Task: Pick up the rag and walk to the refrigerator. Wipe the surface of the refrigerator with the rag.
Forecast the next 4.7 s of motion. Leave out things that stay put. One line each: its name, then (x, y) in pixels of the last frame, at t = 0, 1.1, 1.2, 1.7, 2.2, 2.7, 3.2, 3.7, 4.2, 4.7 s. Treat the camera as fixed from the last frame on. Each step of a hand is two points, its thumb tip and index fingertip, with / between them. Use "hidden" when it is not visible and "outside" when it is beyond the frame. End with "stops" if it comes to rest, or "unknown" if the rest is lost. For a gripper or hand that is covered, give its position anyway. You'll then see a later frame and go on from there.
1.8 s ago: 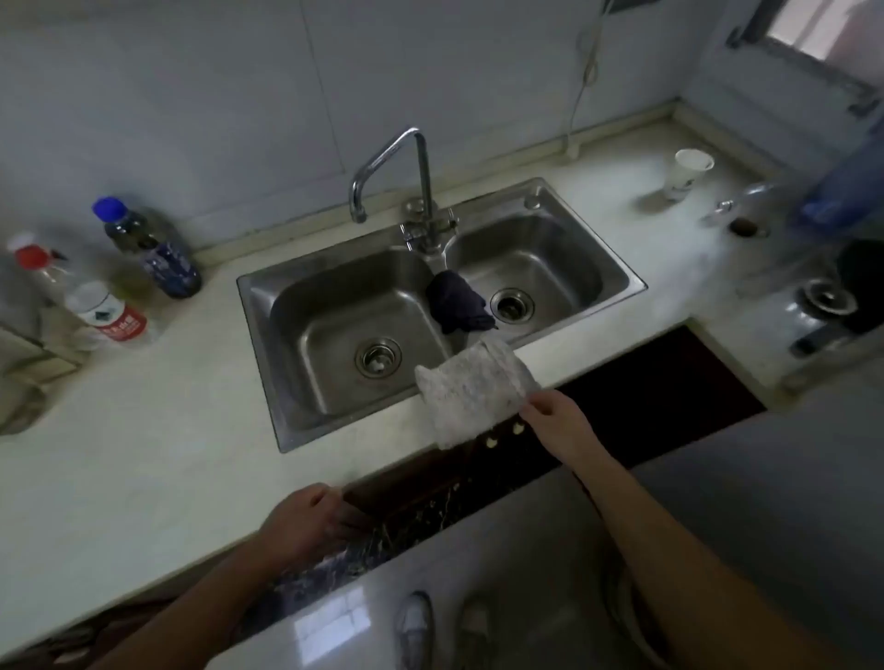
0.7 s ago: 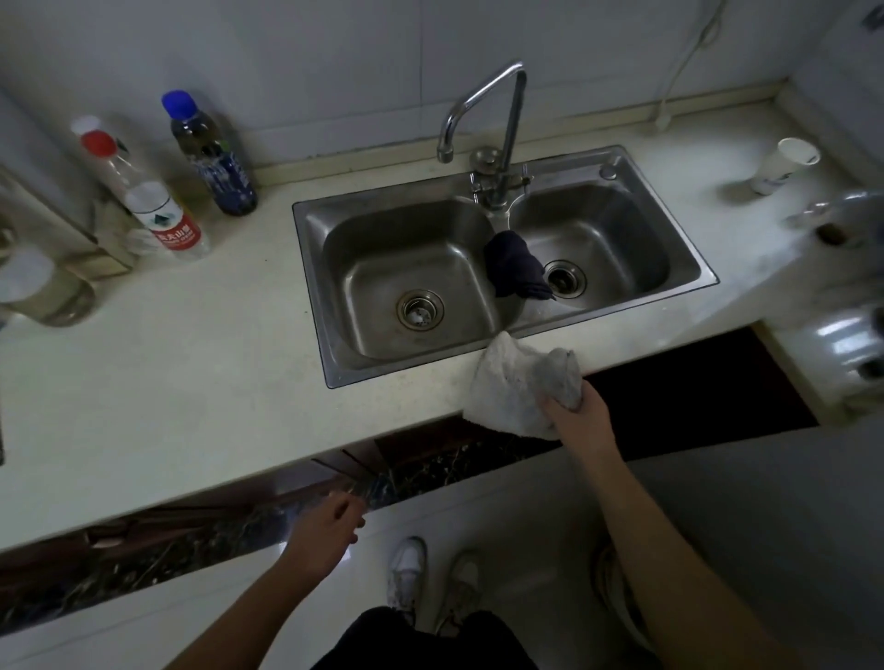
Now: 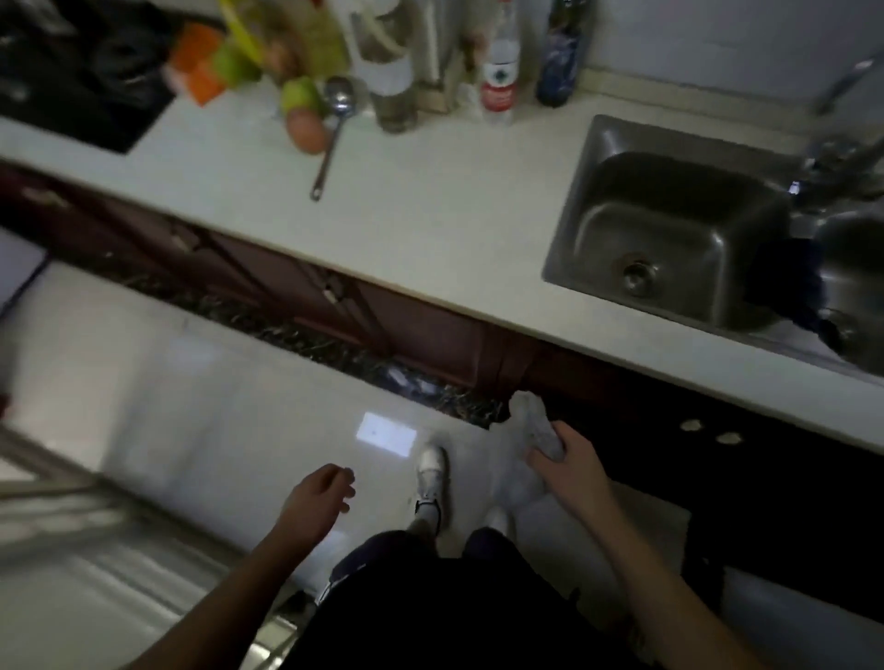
grey cleaning rag: (521, 449) (190, 349) (152, 335) outside outside outside outside outside outside outside
left hand: (345, 475)/(354, 489) (77, 506)/(91, 510) (60, 508)/(75, 509) outside outside outside outside outside outside outside
right hand: (526, 453)/(530, 450) (189, 346)/(189, 339) (154, 333)/(145, 326) outside outside outside outside outside outside outside

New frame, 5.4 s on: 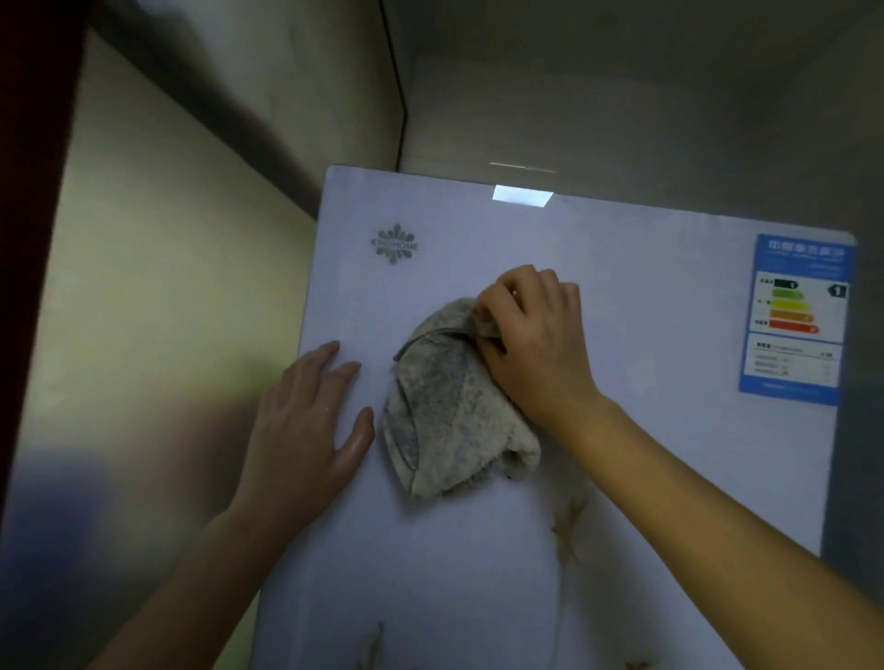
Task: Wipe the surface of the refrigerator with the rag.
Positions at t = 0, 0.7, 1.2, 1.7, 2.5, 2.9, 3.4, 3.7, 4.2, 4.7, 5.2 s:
grey cleaning rag: (453, 403) (449, 416) (446, 417) (423, 455) (530, 474) (557, 516) (561, 445) (472, 500) (437, 411) (479, 380) (444, 416)
left hand: (365, 412)/(350, 374) (367, 419)/(354, 378) (356, 433)/(347, 388) (353, 452)/(344, 404) (369, 470)/(356, 418) (397, 474)/(383, 417) (365, 447)/(346, 392) (349, 441)/(334, 390) (353, 444)/(340, 391) stops
right hand: (487, 318)/(491, 307) (483, 348)/(472, 330) (450, 395)/(464, 343) (418, 468)/(431, 402) (542, 475)/(543, 425) (572, 512)/(562, 464) (574, 445)/(572, 390) (485, 501)/(457, 455) (453, 413)/(439, 362) (496, 374)/(484, 325) (456, 404)/(438, 365)

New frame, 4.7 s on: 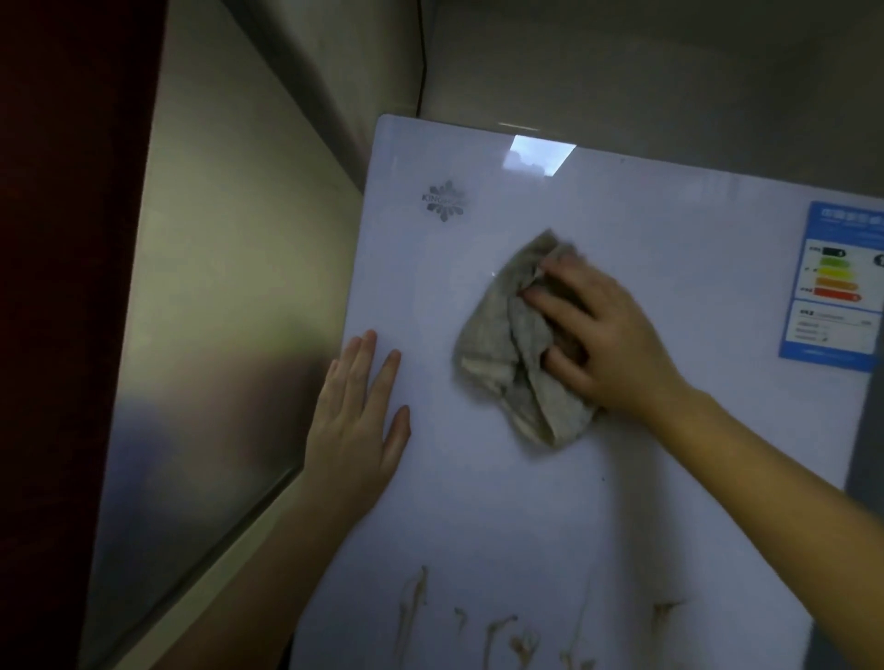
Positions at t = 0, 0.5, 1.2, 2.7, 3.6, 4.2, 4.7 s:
grey cleaning rag: (526, 340) (492, 375) (513, 289) (536, 516) (658, 435) (649, 458) (780, 476)
left hand: (400, 401)/(387, 348) (405, 404)/(387, 349) (402, 403)/(387, 349) (453, 416)/(442, 361) (461, 423)/(448, 366) (508, 426)/(492, 372) (511, 430)/(490, 373)
right hand: (544, 334)/(534, 285) (504, 363)/(487, 325) (524, 274)/(512, 228) (553, 510)/(534, 466) (687, 431)/(690, 383) (661, 455)/(670, 404) (785, 483)/(814, 429)

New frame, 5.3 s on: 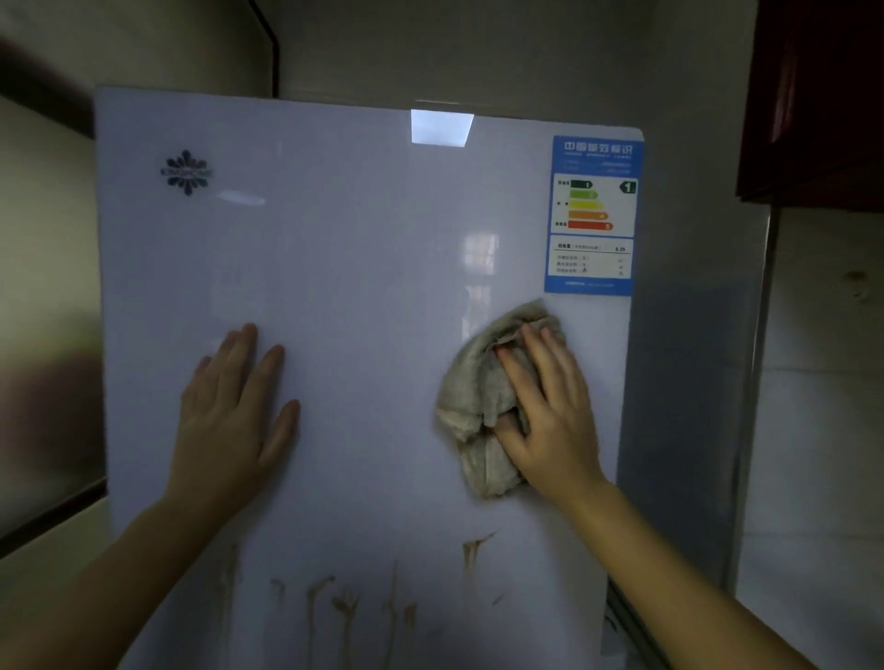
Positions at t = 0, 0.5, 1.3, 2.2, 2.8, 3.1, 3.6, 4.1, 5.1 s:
grey cleaning rag: (497, 398) (450, 218) (365, 212) (251, 461) (259, 665) (254, 558) outside (240, 621) (325, 639)
left hand: (289, 400)/(267, 347) (288, 400)/(270, 349) (202, 406)/(181, 353) (147, 520)/(130, 470) (174, 564)/(161, 512) (171, 566)/(166, 516) (168, 576)/(162, 521) (185, 573)/(167, 519) (233, 564)/(217, 515)
right hand: (498, 397)/(504, 340) (454, 215)/(451, 153) (375, 210)/(372, 144) (268, 453)/(243, 414) (279, 652)/(245, 637) (282, 550)/(259, 513) (270, 666)/(247, 652) (262, 610)/(233, 581) (346, 626)/(320, 599)

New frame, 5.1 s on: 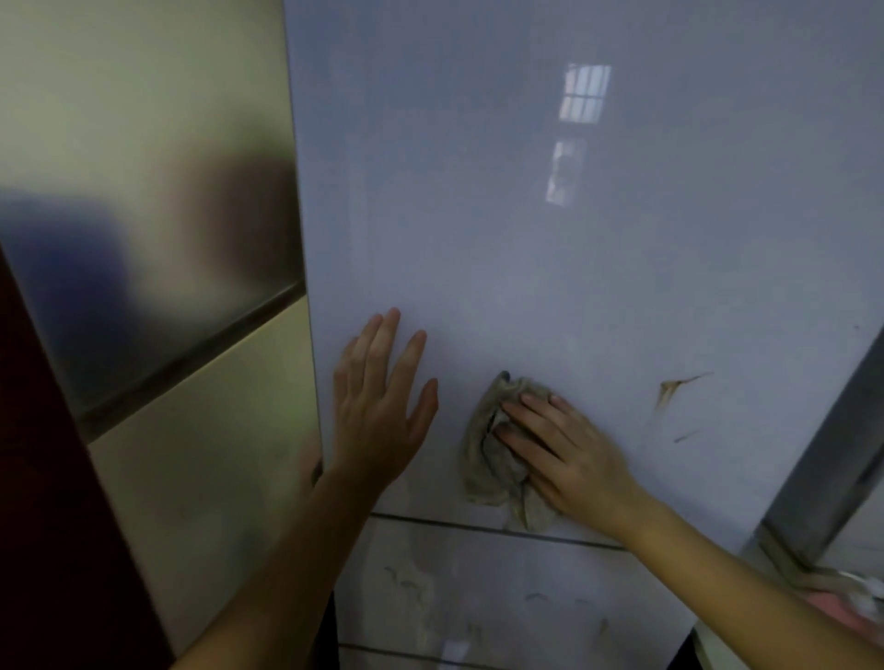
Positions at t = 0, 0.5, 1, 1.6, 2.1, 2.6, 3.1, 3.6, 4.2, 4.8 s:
grey cleaning rag: (507, 449) (642, 426) (695, 458) (711, 407) (784, 368) (716, 470) (615, 458) (540, 537) (509, 529) (606, 414)
left hand: (426, 376)/(411, 329) (480, 406)/(473, 364) (537, 400)/(522, 352) (555, 397)/(532, 345) (555, 400)/(530, 346) (547, 399)/(529, 350) (439, 430)/(421, 387) (410, 473)/(396, 432) (398, 502)/(389, 455) (424, 421)/(414, 371)
right hand: (523, 442)/(503, 416) (655, 419)/(637, 390) (708, 454)/(690, 422) (720, 399)/(704, 365) (812, 363)/(809, 320) (727, 460)/(704, 433) (626, 451)/(598, 429) (547, 538)/(521, 522) (512, 519)/(499, 508) (622, 420)/(620, 368)

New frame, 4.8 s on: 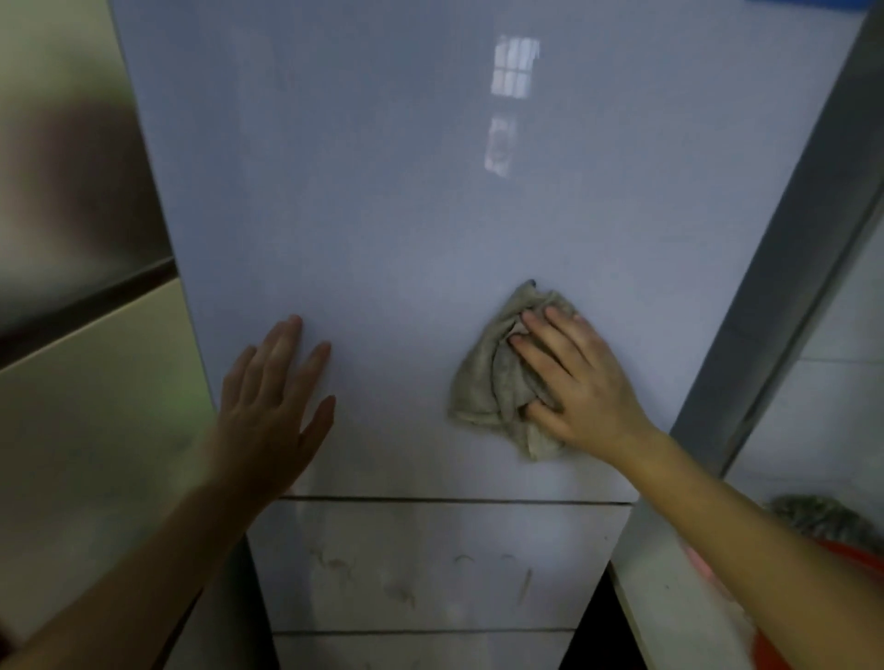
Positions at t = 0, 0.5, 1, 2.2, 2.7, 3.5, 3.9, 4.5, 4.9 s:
grey cleaning rag: (512, 372) (368, 419) (363, 520) (371, 539) (369, 541) (371, 578) (342, 594) (394, 591) (444, 587)
left hand: (327, 393)/(314, 341) (284, 395)/(272, 352) (271, 483)/(261, 442) (290, 562)/(270, 525) (289, 568)/(273, 537) (291, 565)/(274, 539) (291, 563)/(274, 538) (330, 571)/(309, 540) (336, 579)/(323, 547)
right hand: (529, 377)/(522, 325) (380, 415)/(363, 385) (372, 510)/(352, 499) (375, 542)/(361, 511) (371, 535)/(353, 513) (378, 564)/(357, 551) (349, 580)/(330, 567) (404, 582)/(391, 560) (461, 580)/(443, 557)

